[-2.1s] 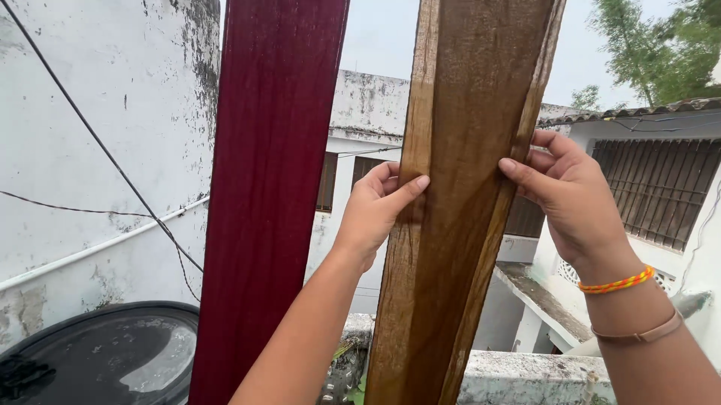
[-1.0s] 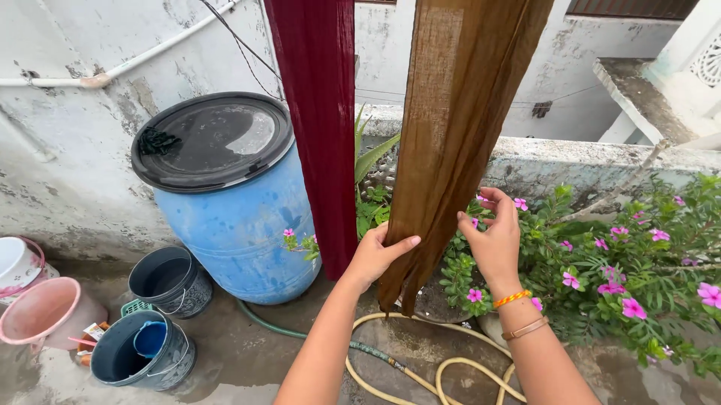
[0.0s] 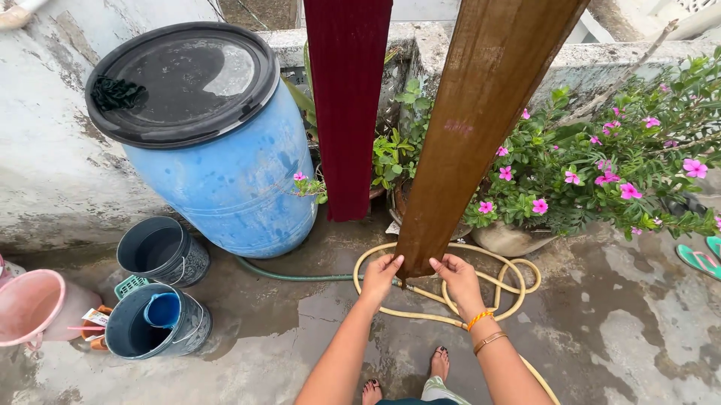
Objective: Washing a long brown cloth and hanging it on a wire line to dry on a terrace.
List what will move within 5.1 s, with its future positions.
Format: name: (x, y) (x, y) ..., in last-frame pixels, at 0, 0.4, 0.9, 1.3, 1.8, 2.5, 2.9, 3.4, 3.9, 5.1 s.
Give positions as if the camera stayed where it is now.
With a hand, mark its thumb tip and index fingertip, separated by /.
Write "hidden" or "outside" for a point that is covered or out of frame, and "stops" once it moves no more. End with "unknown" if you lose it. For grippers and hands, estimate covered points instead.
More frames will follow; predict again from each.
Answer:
long brown cloth: (473, 118) (481, 143) (468, 112) (472, 92) (530, 10) (516, 18) (485, 51) (501, 68) (534, 36) (491, 57)
left hand: (396, 255)/(403, 256) (389, 277)/(389, 279) (381, 272)/(380, 271) (371, 233)/(373, 231) (494, 31)/(502, 31) (482, 52)/(479, 33) (432, 121)/(427, 119) (429, 164)/(422, 165) (497, 74)/(488, 62) (426, 131)/(426, 129)
right hand: (434, 260)/(434, 260) (436, 272)/(439, 287) (439, 278)/(440, 270) (480, 185)/(484, 176) (546, 66)/(571, 38) (526, 64)/(531, 58) (475, 134)/(473, 128) (456, 177)/(461, 170) (556, 82)/(557, 66) (487, 144)/(490, 139)

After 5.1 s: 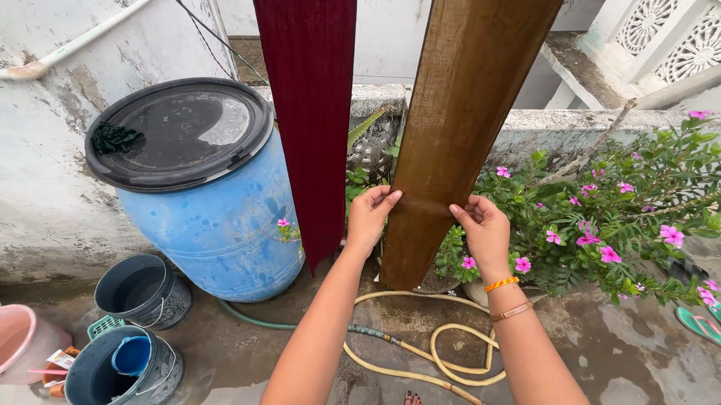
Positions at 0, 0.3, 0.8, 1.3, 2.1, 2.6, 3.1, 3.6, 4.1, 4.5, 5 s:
long brown cloth: (456, 129) (466, 135) (454, 149) (440, 123) (447, 137) (455, 183) (450, 199) (429, 218) (457, 227) (446, 219) (445, 193)
left hand: (397, 193)/(397, 191) (407, 232)/(402, 227) (393, 237)/(408, 253) (406, 216)/(407, 194) (424, 226)/(423, 220) (408, 290)/(408, 289) (396, 325)/(395, 325) (386, 321)/(389, 327) (385, 336)/(389, 339) (375, 332)/(374, 332) (409, 203)/(403, 191)
right hand: (454, 208)/(458, 203) (446, 241)/(451, 237) (452, 276)/(444, 264) (437, 230)/(449, 209) (460, 238)/(461, 232) (447, 292)/(449, 292) (430, 328)/(431, 329) (422, 337)/(425, 336) (415, 352)/(418, 350) (436, 346)/(437, 347) (453, 232)/(454, 230)

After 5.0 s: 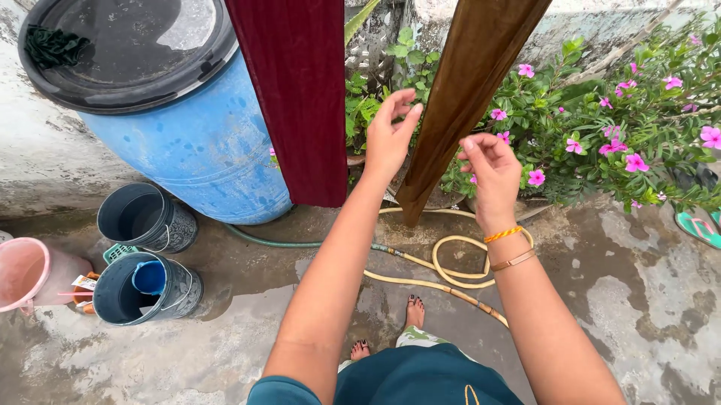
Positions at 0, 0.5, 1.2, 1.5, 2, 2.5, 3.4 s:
long brown cloth: (462, 96) (481, 70) (440, 70) (451, 66) (446, 39) (458, 71) (520, 13)
left hand: (418, 111)/(410, 96) (432, 95)/(428, 116) (402, 95)/(390, 120) (397, 97)/(393, 120) (390, 107)/(390, 112) (394, 150)/(397, 138) outside
right hand: (471, 145)/(472, 141) (428, 188)/(422, 175) (396, 207)/(396, 196) (407, 227)/(420, 212) (402, 204)/(402, 189) (405, 163)/(397, 148) outside

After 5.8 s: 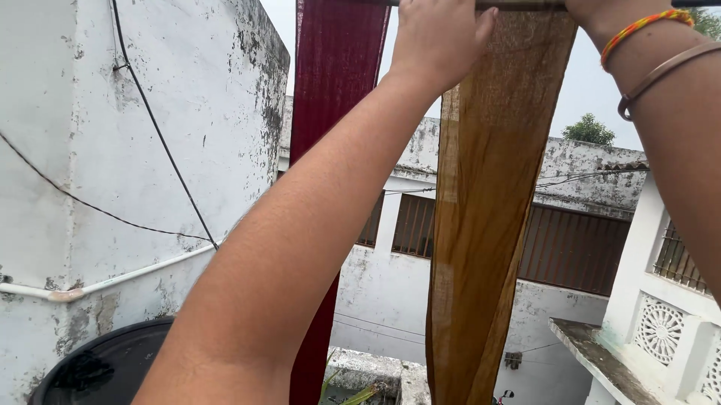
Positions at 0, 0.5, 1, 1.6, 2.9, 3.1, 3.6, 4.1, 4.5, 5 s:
long brown cloth: hidden (523, 241) (548, 335) outside outside outside outside outside outside outside

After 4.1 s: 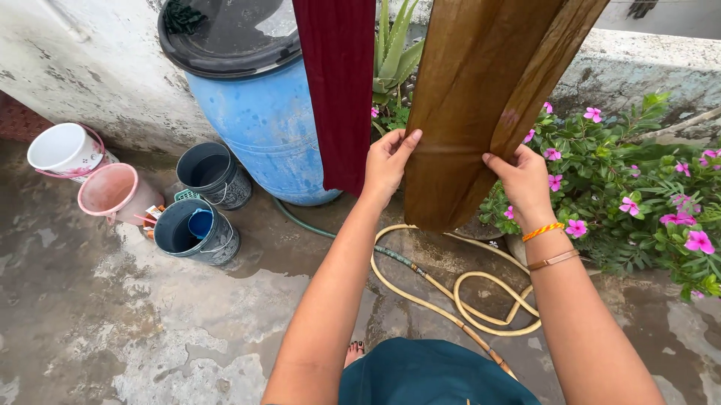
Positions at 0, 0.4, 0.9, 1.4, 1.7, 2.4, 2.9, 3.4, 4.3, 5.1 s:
long brown cloth: (473, 107) (485, 105) (486, 120) (485, 132) (518, 124) (500, 129) (490, 109) (500, 121) (491, 131) (512, 177)
left hand: (419, 133)/(417, 145) (422, 175)/(418, 177) (420, 218)/(413, 215) (417, 238)/(412, 237) (456, 240)/(438, 213) (465, 224)/(460, 220) (448, 218)/(443, 217) (441, 219)/(443, 221) (450, 220)/(456, 219) (503, 244)/(510, 240)
right hand: (486, 155)/(486, 146) (479, 184)/(478, 176) (468, 218)/(468, 213) (469, 246)/(467, 242) (472, 250)/(470, 247) (494, 249)/(491, 245) (484, 230)/(483, 219) (473, 233)/(473, 233) (501, 230)/(492, 227) (533, 258)/(546, 239)

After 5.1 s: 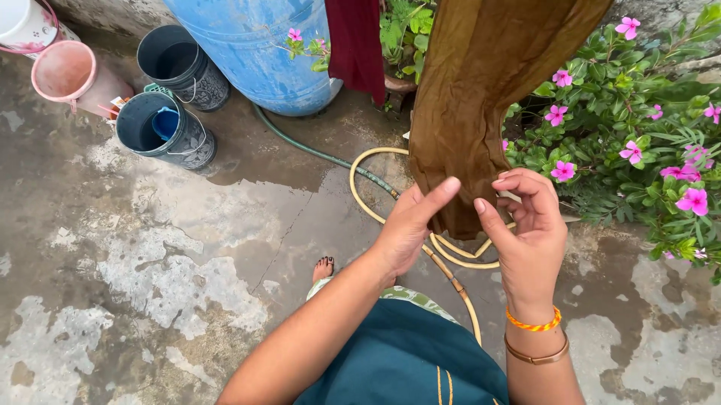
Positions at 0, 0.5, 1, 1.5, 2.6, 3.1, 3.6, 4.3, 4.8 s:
long brown cloth: (479, 96) (469, 100) (466, 99) (460, 103) (466, 93) (494, 90) (464, 118) (471, 111) (474, 116)
left hand: (450, 182)/(465, 178) (455, 192)/(473, 188) (445, 189)/(461, 187) (442, 185)/(457, 183) (446, 184)/(460, 184) (423, 185)/(425, 190) (395, 179)/(407, 188) (430, 199)/(413, 180) (439, 209)/(443, 195)
right hand: (479, 204)/(499, 182) (491, 197)/(504, 183) (494, 189)/(497, 186) (479, 185)/(485, 184) (462, 190)/(473, 156) (480, 188)/(482, 179) (475, 206)/(468, 199) (466, 203)/(458, 192) (460, 213)/(455, 200)

